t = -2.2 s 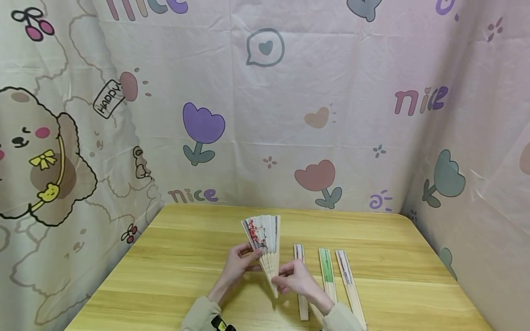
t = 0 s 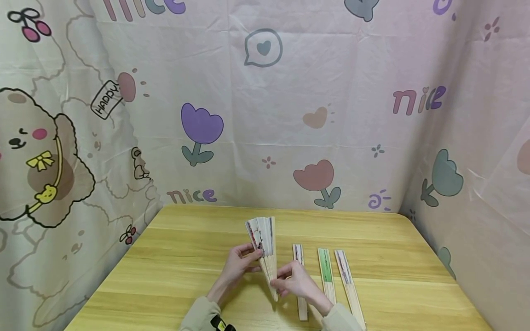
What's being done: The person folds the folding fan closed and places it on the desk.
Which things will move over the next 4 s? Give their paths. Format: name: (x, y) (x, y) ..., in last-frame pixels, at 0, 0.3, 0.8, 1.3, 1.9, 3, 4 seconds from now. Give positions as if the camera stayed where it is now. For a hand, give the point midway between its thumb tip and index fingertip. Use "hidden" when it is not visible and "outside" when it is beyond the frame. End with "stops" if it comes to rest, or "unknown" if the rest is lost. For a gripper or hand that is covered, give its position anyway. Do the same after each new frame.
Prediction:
white floral folding fan with wooden ribs: (266, 254) (266, 254) (265, 257) (265, 259) (265, 260) (266, 265) (270, 273)

